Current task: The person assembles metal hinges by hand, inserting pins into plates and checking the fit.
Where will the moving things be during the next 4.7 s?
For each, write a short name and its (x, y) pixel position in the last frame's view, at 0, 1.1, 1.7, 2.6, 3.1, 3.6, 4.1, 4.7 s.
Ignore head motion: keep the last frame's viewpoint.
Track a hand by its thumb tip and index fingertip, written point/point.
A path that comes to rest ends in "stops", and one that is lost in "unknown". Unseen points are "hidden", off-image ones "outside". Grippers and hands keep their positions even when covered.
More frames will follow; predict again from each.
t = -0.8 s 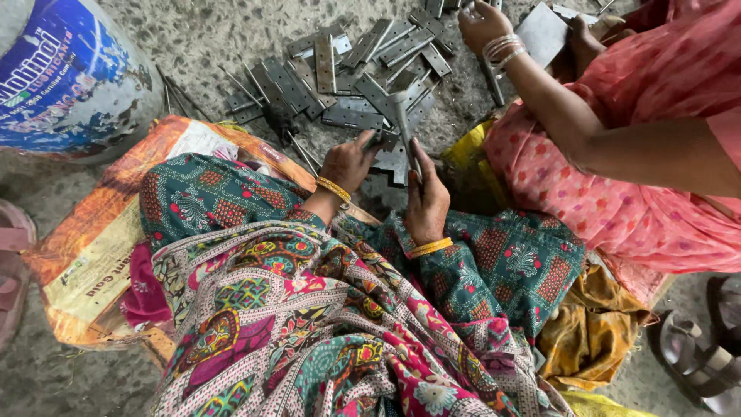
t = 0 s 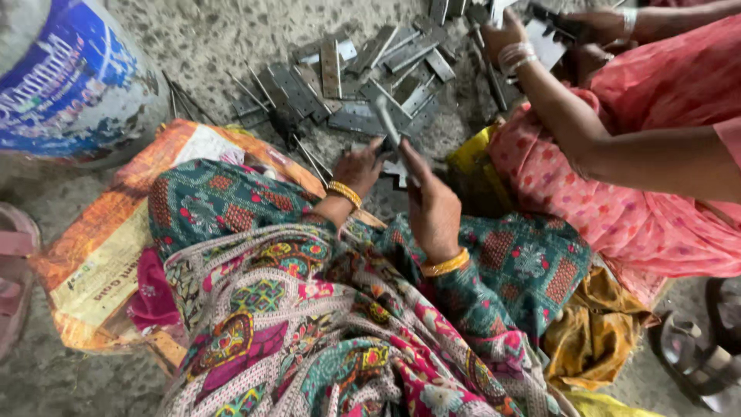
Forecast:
metal rod hammer: (394, 139) (631, 142) (646, 132) (454, 111) (431, 165) (420, 163) stops
steel butt hinge: (384, 148) (398, 149) (399, 148) (398, 146) (369, 141) (385, 158) (395, 158) (397, 161)
left hand: (386, 158)/(381, 139) (387, 157)/(388, 140) (386, 156)/(388, 139) (382, 155)/(386, 142) (376, 139)/(361, 154) (395, 149)/(372, 168) (396, 150)/(395, 160) (397, 154)/(387, 169)
right hand: (410, 190)/(404, 150) (565, 174)/(636, 170) (588, 141)/(670, 127) (444, 168)/(465, 134) (430, 183)/(442, 157) (411, 176)/(415, 178) (417, 177)/(407, 177) (416, 182)/(406, 183)

